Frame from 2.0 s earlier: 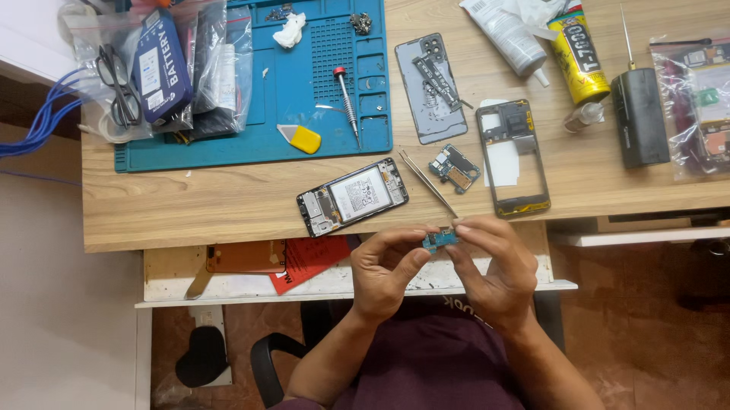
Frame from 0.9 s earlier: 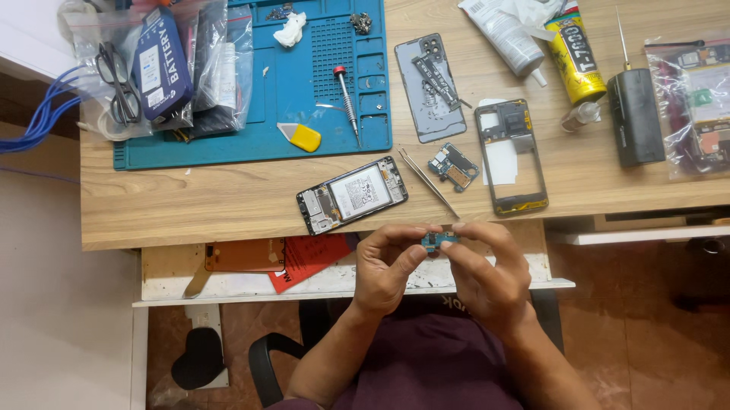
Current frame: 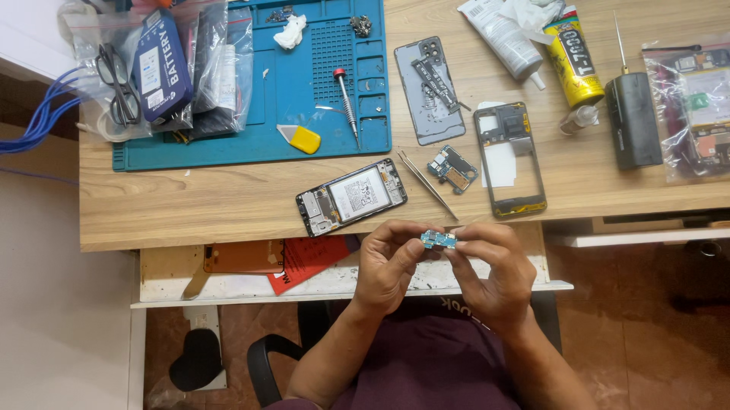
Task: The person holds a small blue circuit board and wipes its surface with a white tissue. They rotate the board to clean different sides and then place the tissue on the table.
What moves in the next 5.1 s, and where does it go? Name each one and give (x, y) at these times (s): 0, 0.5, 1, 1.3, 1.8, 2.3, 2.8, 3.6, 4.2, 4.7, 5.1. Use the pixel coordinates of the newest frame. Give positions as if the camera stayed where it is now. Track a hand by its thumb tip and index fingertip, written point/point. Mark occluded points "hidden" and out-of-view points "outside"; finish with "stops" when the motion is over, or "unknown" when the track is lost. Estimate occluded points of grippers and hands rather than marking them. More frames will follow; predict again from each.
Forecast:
small blue circuit board: (439, 240) (435, 240) (438, 237) (438, 236) (440, 238) (438, 243) (469, 188) (469, 146) stops
phone motherboard with cameras and copper shield: (452, 170) (452, 170) (452, 170) (452, 170) (452, 170) (452, 170) (452, 170) (452, 170) (453, 171) (416, 229) (418, 221)
left hand: (421, 242)/(425, 227) (424, 242)/(426, 226) (425, 237)/(426, 228) (421, 232)/(424, 219) (422, 233)/(423, 224) (426, 239)/(420, 227) (413, 244)/(416, 238) (400, 250)/(407, 246) (401, 245)/(406, 237) (402, 230)/(400, 210) (413, 228)/(403, 214)
right hand: (446, 248)/(456, 244) (441, 242)/(440, 241) (451, 242)/(456, 234) (458, 238)/(457, 228) (443, 255)/(452, 233) (440, 254)/(448, 230) (480, 195)/(479, 194) (452, 187)/(462, 170) (453, 189)/(466, 153) (441, 239)/(426, 225) (442, 234)/(436, 219)

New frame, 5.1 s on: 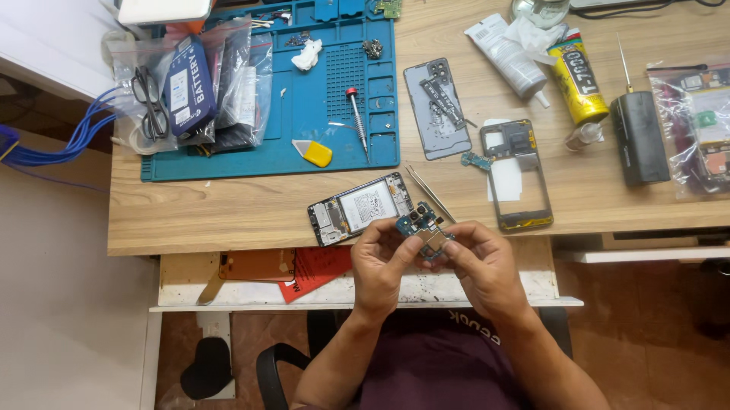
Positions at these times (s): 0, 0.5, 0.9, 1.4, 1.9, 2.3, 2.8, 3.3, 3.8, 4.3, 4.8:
phone motherboard with cameras and copper shield: (424, 232) (433, 236) (438, 233) (494, 222) (504, 227) (518, 213) (497, 225) (484, 222) (456, 215) (447, 200) (448, 199)
opened phone body with battery: (360, 208) (360, 208) (360, 208) (360, 209) (357, 205) (343, 205) stops
metal tweezers: (431, 195) (431, 195) (431, 195) (431, 195) (431, 195) (434, 196) (396, 181) (396, 188) stops
left hand: (420, 238)/(410, 224) (414, 240)/(414, 230) (423, 248)/(421, 236) (423, 242)/(403, 211) (422, 246)/(405, 202) (467, 258)/(461, 210) (434, 255)/(421, 208) (429, 250)/(415, 208) (426, 213)/(425, 195) (433, 211)/(432, 205) (434, 216)/(434, 208)
right hand: (448, 245)/(443, 230) (458, 239)/(447, 224) (467, 229)/(459, 211) (515, 227)/(517, 203) (526, 233)/(529, 212) (539, 221)/(542, 202) (516, 234)/(520, 213) (504, 228)/(509, 206) (472, 217)/(474, 194) (511, 214)/(510, 197) (553, 240)/(463, 252)

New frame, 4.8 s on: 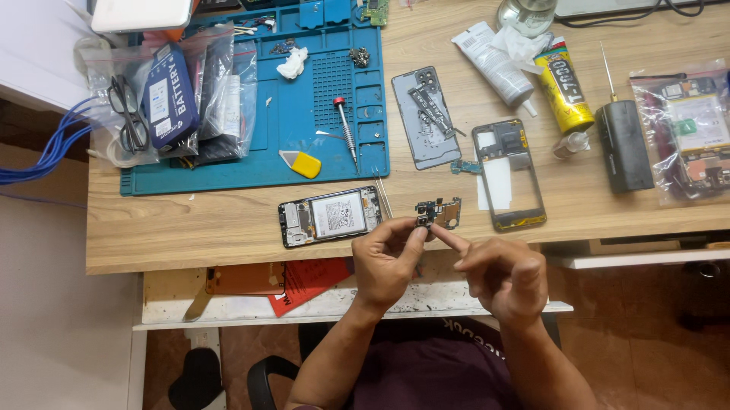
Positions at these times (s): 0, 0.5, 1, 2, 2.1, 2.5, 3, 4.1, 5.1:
phone motherboard with cameras and copper shield: (438, 214) (436, 216) (436, 216) (438, 222) (439, 224) (439, 225) (437, 225) (429, 222) (390, 226)
left hand: (425, 232)/(424, 223) (423, 233)/(422, 222) (428, 237)/(426, 221) (428, 237)/(427, 227) (426, 238)/(425, 229) (428, 236)/(427, 229) (427, 238)/(428, 232) (415, 236)/(419, 229) (369, 235)/(377, 227)
right hand: (546, 260)/(456, 269) (537, 265)/(449, 266) (536, 267)/(451, 264) (556, 272)/(452, 266) (552, 275)/(454, 268) (547, 267)/(455, 266) (437, 233)/(430, 224) (425, 233)/(423, 229) (430, 210)/(431, 209)

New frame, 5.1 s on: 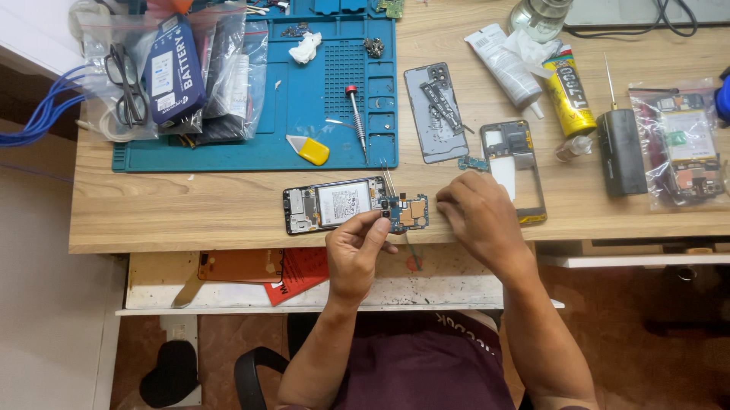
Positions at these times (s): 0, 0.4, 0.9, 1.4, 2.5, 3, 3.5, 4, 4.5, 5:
phone motherboard with cameras and copper shield: (404, 213) (405, 213) (414, 217) (419, 225) (424, 229) (424, 230) (426, 228) (426, 227) (412, 231) (400, 230)
tiny black camera module: hidden hidden hidden hidden hidden hidden hidden hidden (444, 192) (430, 196)
left hand: (383, 221)/(390, 214) (384, 221)/(390, 214) (394, 225)/(399, 219) (417, 228)/(418, 222) (431, 240)/(428, 224) (432, 242)/(430, 226) (432, 238)/(430, 222) (429, 237)/(429, 224) (414, 239)/(409, 226) (398, 239)/(395, 226)
right hand: (440, 200)/(441, 200) (441, 198)/(441, 194) (441, 212)/(440, 201) (435, 223)/(435, 218) (434, 229)/(427, 227) (434, 229)/(429, 227) (435, 228)/(433, 224) (436, 230)/(437, 228) (456, 192)/(455, 188) (440, 194)/(443, 201)

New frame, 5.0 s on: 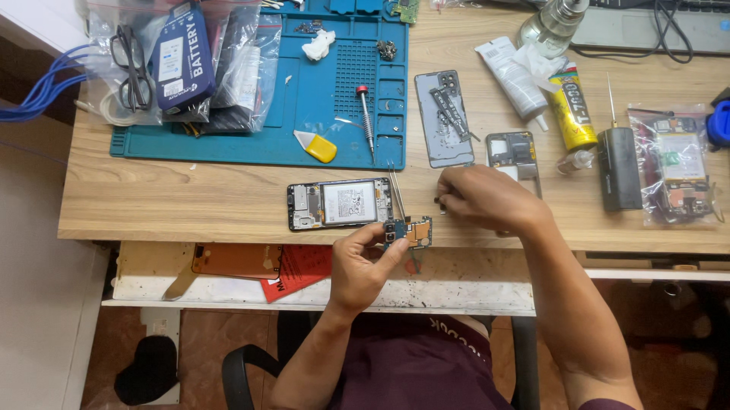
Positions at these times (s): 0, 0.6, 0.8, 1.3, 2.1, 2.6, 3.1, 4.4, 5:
phone motherboard with cameras and copper shield: (408, 232) (416, 231) (419, 227) (422, 227) (442, 227) (446, 231) (450, 231) (451, 233) (402, 229)
left hand: (407, 241)/(403, 227) (418, 239)/(414, 229) (420, 235)/(420, 227) (430, 240)/(425, 226) (452, 238)/(454, 232) (456, 242)/(456, 234) (459, 249)/(463, 238) (449, 248)/(456, 239) (395, 241)/(410, 236)
right hand: (448, 199)/(450, 206) (451, 205)/(448, 200) (435, 227)/(435, 223) (447, 231)/(450, 226) (457, 218)/(457, 216) (456, 219)/(455, 215) (460, 221)/(458, 219) (462, 220)/(460, 209) (476, 196)/(476, 194)

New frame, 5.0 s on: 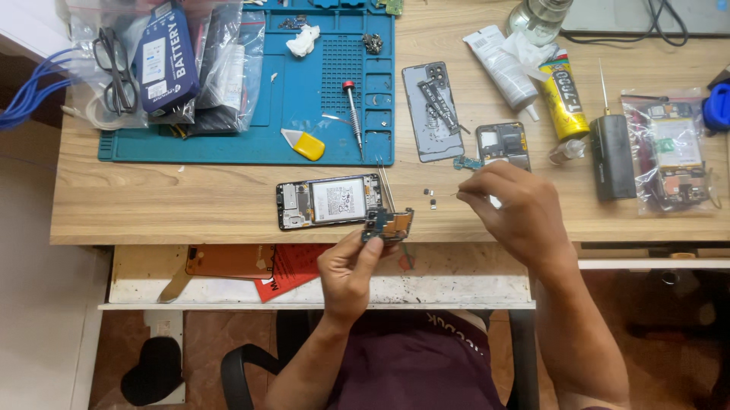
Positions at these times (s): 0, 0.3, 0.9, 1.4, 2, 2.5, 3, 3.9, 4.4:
phone motherboard with cameras and copper shield: (388, 225) (379, 228) (385, 225) (391, 224) (393, 225) (394, 225) (417, 222) (431, 228) (430, 235)
tiny black camera module: (459, 192) (443, 188) (432, 187) (432, 187) (431, 184) (436, 187) stops
left hand: (381, 238)/(396, 233) (370, 242)/(383, 234) (374, 239)/(385, 229) (378, 237)/(389, 227) (380, 238)/(390, 229) (383, 239)/(391, 229) (408, 235)/(416, 225) (400, 238)/(405, 220) (401, 235)/(403, 222)
right hand: (463, 190)/(462, 188) (459, 189)/(451, 191) (445, 175)/(447, 171) (445, 207)/(436, 203) (439, 191)/(430, 188) (451, 185)/(441, 177) (422, 243)/(424, 196) (451, 221)/(433, 234) (446, 229)/(430, 234)

